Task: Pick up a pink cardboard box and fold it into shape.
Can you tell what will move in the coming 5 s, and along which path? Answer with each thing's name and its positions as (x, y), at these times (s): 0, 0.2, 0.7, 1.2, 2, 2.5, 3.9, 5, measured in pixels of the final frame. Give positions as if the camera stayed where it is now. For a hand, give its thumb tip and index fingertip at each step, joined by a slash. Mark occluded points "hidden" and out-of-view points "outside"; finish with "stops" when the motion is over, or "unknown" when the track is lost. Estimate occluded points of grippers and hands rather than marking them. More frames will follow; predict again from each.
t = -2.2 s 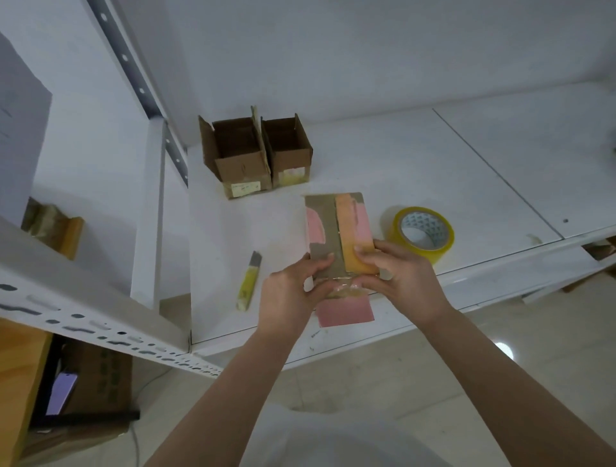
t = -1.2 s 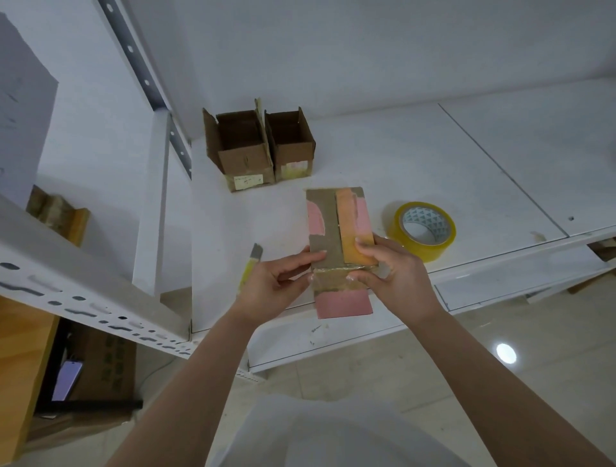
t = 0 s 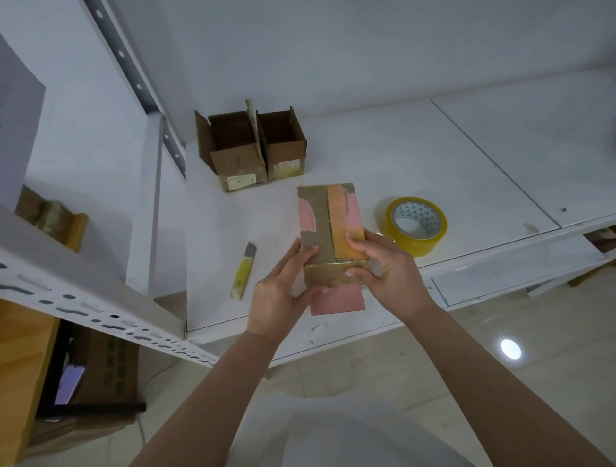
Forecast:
pink cardboard box: (331, 243) (334, 241) (332, 241) (333, 242) (332, 241) (332, 241) (338, 202) (323, 235)
left hand: (326, 283)/(313, 242) (339, 268)/(338, 237) (333, 266)/(334, 239) (333, 267)/(332, 241) (333, 263)/(335, 245) (310, 260)/(315, 236) (331, 243)/(373, 170) (280, 223)/(312, 204)
right hand: (346, 272)/(347, 239) (350, 267)/(366, 233) (376, 270)/(373, 273) (355, 264)/(383, 274) (348, 254)/(342, 238) (358, 256)/(345, 239) (387, 169)/(374, 157) (339, 241)/(337, 220)

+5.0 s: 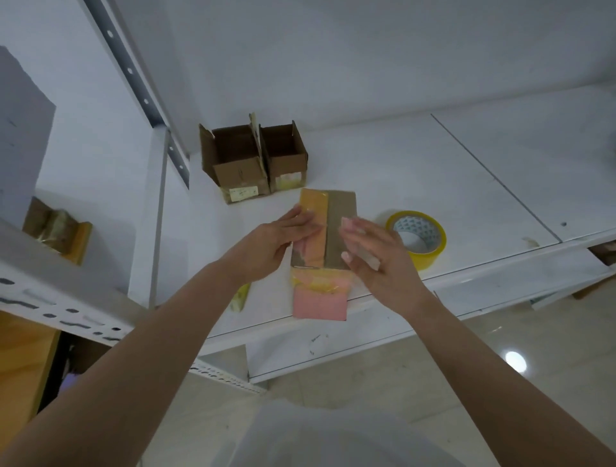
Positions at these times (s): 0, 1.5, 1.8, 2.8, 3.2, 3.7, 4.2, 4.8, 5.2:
left hand: (281, 236)/(312, 218) (303, 278)/(308, 253) (301, 269)/(308, 250) (325, 272)/(326, 248) (325, 274)/(327, 250) (325, 273)/(326, 248) (326, 270)/(327, 251) (313, 269)/(318, 248) (310, 269)/(319, 245)
right hand: (339, 255)/(337, 234) (332, 278)/(334, 251) (331, 277)/(335, 251) (345, 273)/(366, 290) (346, 274)/(360, 244) (341, 275)/(337, 235) (339, 266)/(334, 232) (340, 265)/(339, 246) (354, 247)/(346, 232)

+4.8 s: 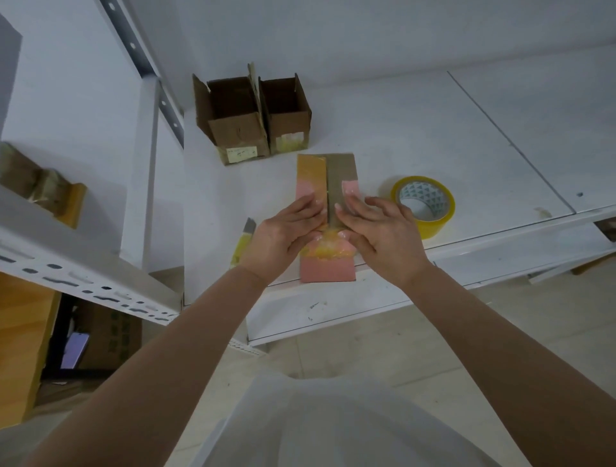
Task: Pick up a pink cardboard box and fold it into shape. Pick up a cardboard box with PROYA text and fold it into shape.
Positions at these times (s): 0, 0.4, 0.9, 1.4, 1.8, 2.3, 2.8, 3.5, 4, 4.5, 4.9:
pink cardboard box: (327, 214) (327, 213) (326, 211) (300, 175) (322, 167) (340, 178) (335, 173) (345, 115) (325, 104) stops
left hand: (314, 234)/(320, 213) (311, 234)/(321, 209) (374, 223)/(331, 171) (275, 163)/(278, 140) (268, 166)/(288, 150) (323, 206)/(294, 178) (291, 170)/(282, 184) (279, 123)/(279, 100) (269, 125)/(268, 117) (287, 123)/(285, 114) (388, 166)/(391, 149)
right hand: (343, 231)/(342, 211) (358, 211)/(350, 195) (401, 208)/(395, 224) (378, 202)/(372, 208) (335, 195)/(336, 211) (363, 195)/(368, 205) (363, 195)/(366, 190) (363, 112)/(377, 102) (345, 109)/(342, 101) (364, 116)/(372, 108) (466, 171)/(464, 169)

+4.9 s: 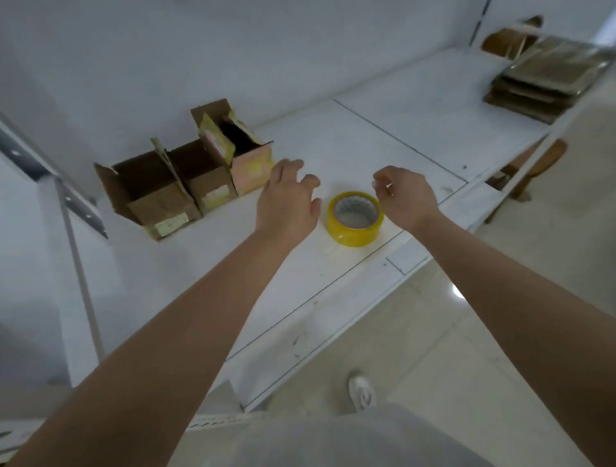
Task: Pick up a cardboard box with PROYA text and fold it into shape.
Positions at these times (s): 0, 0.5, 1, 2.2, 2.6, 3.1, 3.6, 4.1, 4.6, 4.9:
brown PROYA cardboard box: (556, 64) (556, 64) (556, 64) (565, 62) (572, 52) (565, 52) (541, 66) (526, 97) (544, 150) (481, 176)
left hand: (316, 194)/(313, 178) (452, 187)/(446, 174) (568, 150)/(563, 135) (557, 88)/(551, 79) (561, 65)/(537, 80) (547, 62)/(545, 68) (488, 55)/(490, 61) (480, 86)/(478, 88) (499, 136)/(507, 133) (411, 150)/(406, 156)
right hand: (378, 179)/(376, 177) (519, 177)/(512, 181) outside (570, 99)/(564, 79) (580, 77)/(576, 60) (606, 78)/(601, 53) outside (615, 71)/(586, 89) (614, 107)/(585, 121) (549, 112)/(533, 129)

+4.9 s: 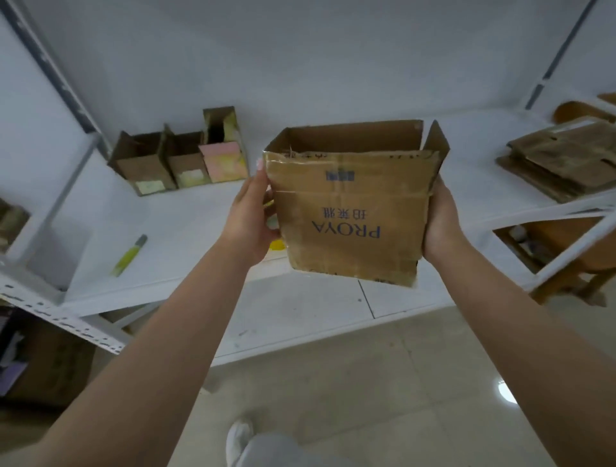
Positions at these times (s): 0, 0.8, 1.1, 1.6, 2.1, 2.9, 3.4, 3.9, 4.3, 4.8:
brown PROYA cardboard box: (348, 207) (153, 205) (163, 203) (169, 208) (161, 210) (172, 214) (181, 216) (115, 196) stops
yellow tape roll: (276, 241) (276, 241) (276, 241) (276, 241) (276, 241) (276, 241) (294, 195) (142, 157) (153, 163) (153, 157)
left hand: (260, 160)/(279, 170) (98, 167)/(144, 176) (116, 168)/(151, 175) (147, 193)/(141, 169) (93, 176)/(140, 180) (188, 191)/(203, 170) (201, 194)/(203, 166) (112, 141)/(149, 129) (122, 139)/(155, 133) (124, 147)/(141, 134)
right hand: (425, 165)/(383, 172) (244, 169)/(206, 179) (232, 167)/(210, 181) (216, 188)/(226, 171) (230, 181)/(226, 183) (260, 196)/(261, 184) (288, 198)/(296, 201) (134, 151)/(151, 163) (120, 135)/(151, 160) (152, 140)/(151, 147)

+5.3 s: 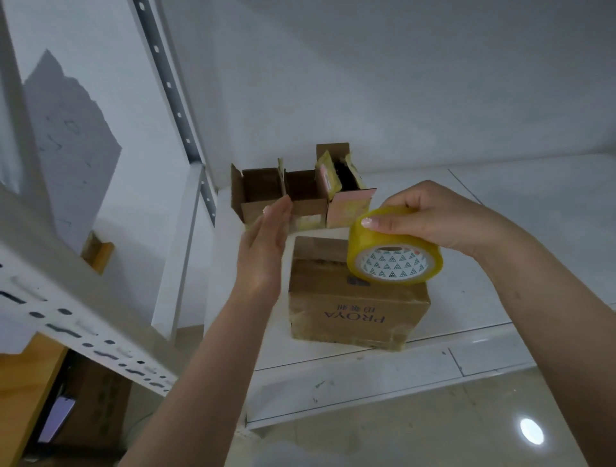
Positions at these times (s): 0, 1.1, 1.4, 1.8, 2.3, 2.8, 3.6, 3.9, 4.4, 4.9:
yellow tape roll: (395, 246) (382, 247) (388, 245) (421, 247) (459, 306) (459, 309) (462, 312) (470, 308) (509, 321) (538, 333)
yellow utility knife: (262, 327) (262, 327) (262, 327) (262, 327) (262, 327) (262, 327) (376, 208) (436, 239) (453, 269) (434, 238)
left hand: (274, 206)/(292, 197) (314, 222)/(309, 201) (380, 303)/(358, 217) (376, 305)/(354, 229) (375, 304)/(357, 230) (337, 227)/(341, 207) (368, 200)/(370, 234) (423, 236)/(424, 265) (440, 259)/(421, 279) (421, 238)/(410, 252)
right hand: (364, 222)/(373, 239) (336, 222)/(349, 229) (350, 209)/(346, 222) (409, 203)/(414, 229) (421, 264)/(437, 292) (423, 262)/(439, 289) (420, 263)/(432, 286) (451, 277)/(437, 272) (457, 278)/(447, 284) (480, 279)/(474, 288)

